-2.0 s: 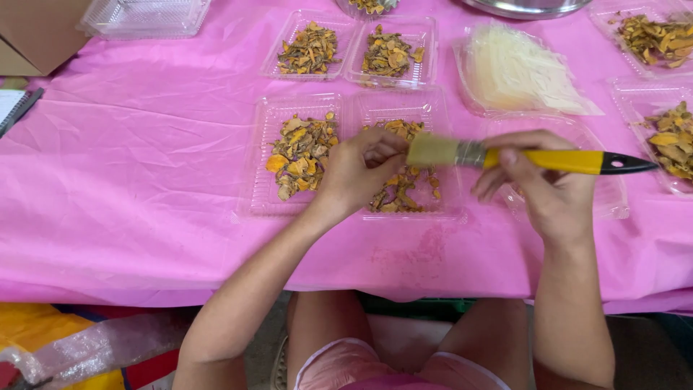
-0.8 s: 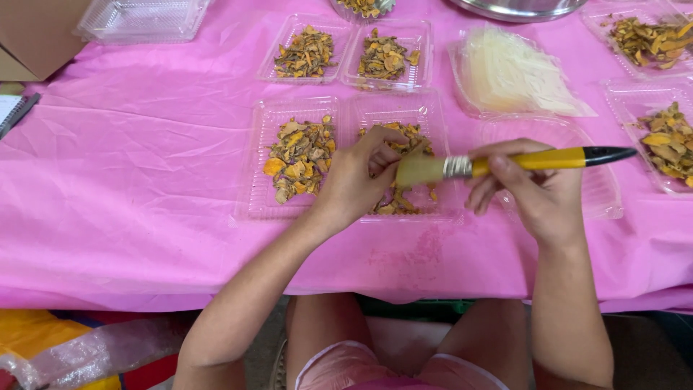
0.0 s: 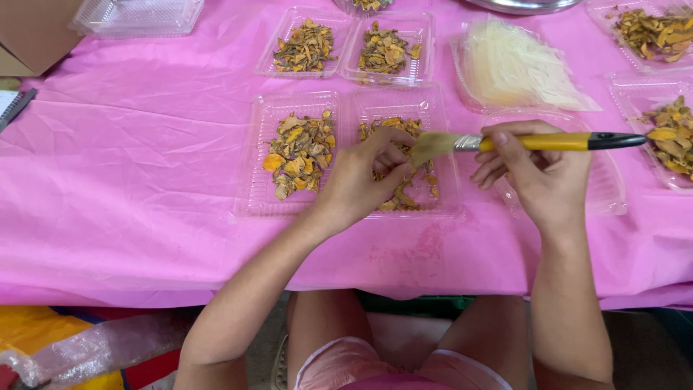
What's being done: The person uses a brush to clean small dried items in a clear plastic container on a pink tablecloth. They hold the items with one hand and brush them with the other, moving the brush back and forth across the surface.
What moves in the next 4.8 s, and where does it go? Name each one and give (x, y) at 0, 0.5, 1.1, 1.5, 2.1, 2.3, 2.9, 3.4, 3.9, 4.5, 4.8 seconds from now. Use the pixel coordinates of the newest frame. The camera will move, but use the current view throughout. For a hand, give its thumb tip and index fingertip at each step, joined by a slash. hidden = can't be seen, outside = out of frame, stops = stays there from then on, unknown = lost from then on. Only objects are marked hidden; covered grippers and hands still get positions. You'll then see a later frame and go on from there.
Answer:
yellow-handled paintbrush: (528, 142) (541, 136) (535, 149) (518, 155) (520, 159) (524, 151) (529, 151) (530, 157) (528, 153) (539, 151) (531, 160)
dried turmeric slice: (412, 154) (417, 154) (405, 142) (398, 142) (407, 146) (409, 146) (414, 152) (408, 152) (416, 154) (412, 151) (407, 151)
left hand: (406, 169)/(414, 146) (404, 161)/(408, 150) (399, 148)/(396, 141) (395, 142)/(391, 144) (400, 146)/(404, 146) (401, 146)/(404, 150) (405, 150)/(405, 158) (402, 149)/(401, 158) (404, 152)/(405, 156) (403, 149)/(402, 152) (397, 150)/(398, 153)
right hand: (496, 135)/(487, 134) (514, 122)/(515, 119) (507, 138)/(497, 135) (493, 148)/(480, 140) (491, 151)/(475, 146) (495, 138)/(486, 135) (502, 135)/(490, 151) (510, 143)/(489, 151) (498, 139)/(486, 147) (532, 137)/(504, 142) (511, 150)/(491, 153)

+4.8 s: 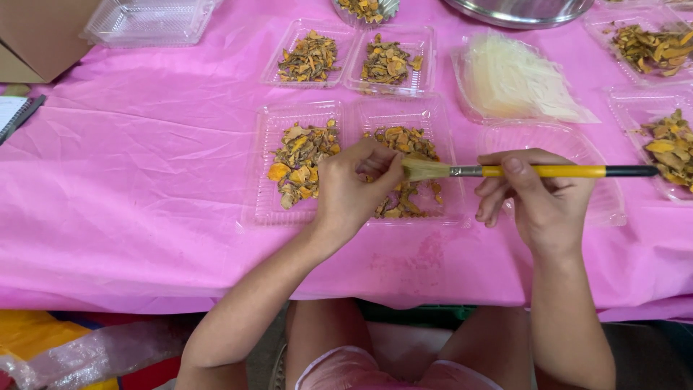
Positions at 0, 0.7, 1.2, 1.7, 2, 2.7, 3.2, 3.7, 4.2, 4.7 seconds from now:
yellow-handled paintbrush: (528, 171) (528, 162) (546, 157) (559, 168) (536, 173) (547, 155) (538, 168) (540, 163) (531, 170) (541, 171)
left hand: (398, 160)/(398, 163) (400, 160)/(398, 166) (400, 158)/(397, 163) (402, 171)/(402, 156) (400, 168)/(403, 159) (395, 167)/(406, 149) (387, 164)/(402, 159) stops
right hand: (509, 162)/(490, 164) (501, 144)/(491, 150) (521, 135)/(506, 149) (551, 154)/(525, 157) (509, 158)/(496, 157) (523, 137)/(514, 140) (522, 156)/(500, 156) (524, 150)/(504, 151) (513, 159)/(496, 158) (527, 160)/(505, 158)

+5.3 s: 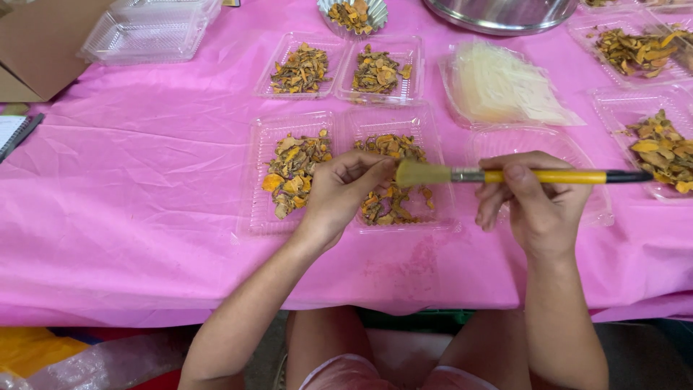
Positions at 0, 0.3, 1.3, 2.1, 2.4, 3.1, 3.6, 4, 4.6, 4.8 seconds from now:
yellow-handled paintbrush: (523, 175) (526, 165) (533, 171) (516, 186) (512, 183) (512, 174) (520, 177) (511, 171) (493, 196) (518, 186)
left hand: (388, 166)/(394, 165) (390, 168)/(396, 166) (386, 173)/(391, 163) (383, 175)/(390, 165) (380, 177)/(393, 165) (385, 177)/(393, 168) (386, 176)/(393, 168) (385, 178)/(392, 168) (391, 177)/(397, 168) (385, 177)/(394, 168)
right hand: (500, 163)/(485, 161) (504, 151)/(487, 155) (508, 156)/(496, 158) (488, 176)/(475, 171) (489, 174)/(474, 171) (483, 164)/(474, 160) (502, 169)/(487, 164) (485, 164)/(478, 159) (455, 184)/(449, 177) (497, 176)/(481, 171)

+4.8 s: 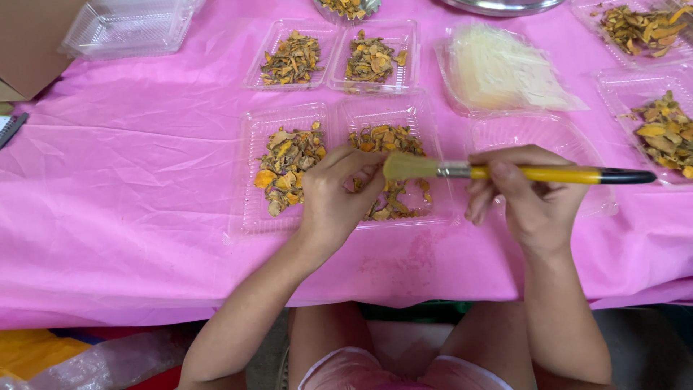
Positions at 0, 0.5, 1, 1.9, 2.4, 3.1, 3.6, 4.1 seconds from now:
yellow-handled paintbrush: (518, 172) (508, 157) (505, 174) (494, 194) (519, 186) (530, 183) (530, 181) (525, 178)
dried turmeric slice: (387, 164) (400, 157) (381, 135) hidden hidden hidden hidden hidden
left hand: (379, 166)/(388, 157) (383, 165)/(392, 158) (373, 144)/(373, 133) (411, 134)/(398, 146) (380, 204)/(400, 202) (388, 172)/(391, 175) (392, 187)/(392, 174) (393, 185)/(392, 178)
right hand: (495, 163)/(479, 157) (479, 143)/(474, 145) (481, 161)/(480, 145) (471, 180)/(473, 175) (500, 160)/(494, 156) (510, 164)/(494, 165) (516, 166)/(495, 166) (501, 160)/(489, 161)

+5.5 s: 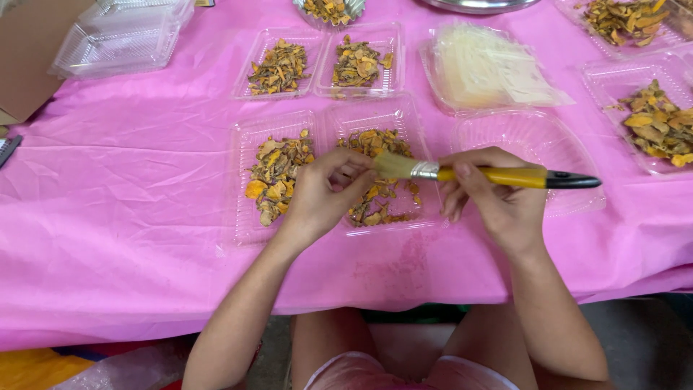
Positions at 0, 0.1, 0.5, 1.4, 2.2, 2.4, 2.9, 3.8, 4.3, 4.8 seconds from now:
yellow-handled paintbrush: (486, 174) (482, 179) (500, 166) (494, 153) (494, 158) (494, 153) (500, 158) (504, 164) (508, 162) (515, 165)
right hand: (455, 163)/(443, 162) (469, 167)/(446, 172) (489, 156)/(467, 156) (474, 140)/(459, 152) (473, 147)/(457, 148) (472, 139)/(458, 147) (481, 148)/(464, 150) (485, 152)/(471, 155) (492, 150)/(475, 153) (505, 152)/(483, 154)

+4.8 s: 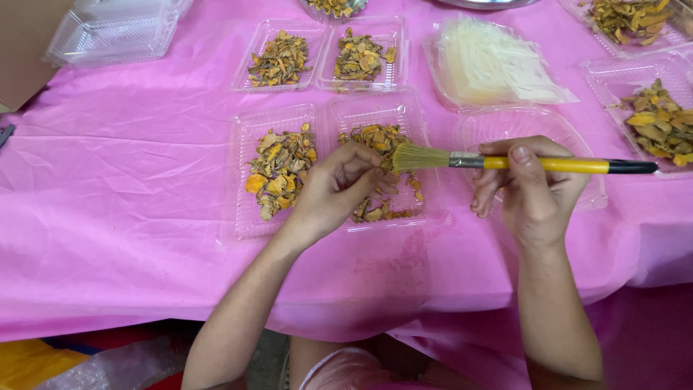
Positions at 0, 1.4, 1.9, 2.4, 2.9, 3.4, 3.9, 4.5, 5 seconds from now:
yellow-handled paintbrush: (523, 163) (523, 157) (522, 159) (518, 161) (512, 164) (488, 172) (485, 160) (473, 181) (485, 168)
dried turmeric slice: (389, 165) (397, 162) (394, 159) (387, 161) (384, 158) (384, 151) (382, 150) (381, 155) (373, 161)
left hand: (378, 172)/(379, 167) (379, 171)/(381, 168) (385, 174)/(379, 159) (376, 161)/(368, 159) (373, 166)/(382, 152) (372, 157)/(376, 143) (373, 157)/(368, 146) (379, 169)/(371, 151) (368, 167)/(365, 146)
right hand: (514, 149)/(491, 151) (497, 138)/(486, 145) (501, 140)/(482, 148) (501, 143)/(481, 149) (493, 148)/(476, 153) (461, 154)/(454, 154) (456, 146)/(452, 141) (450, 178)/(435, 176) (461, 160)/(448, 157)

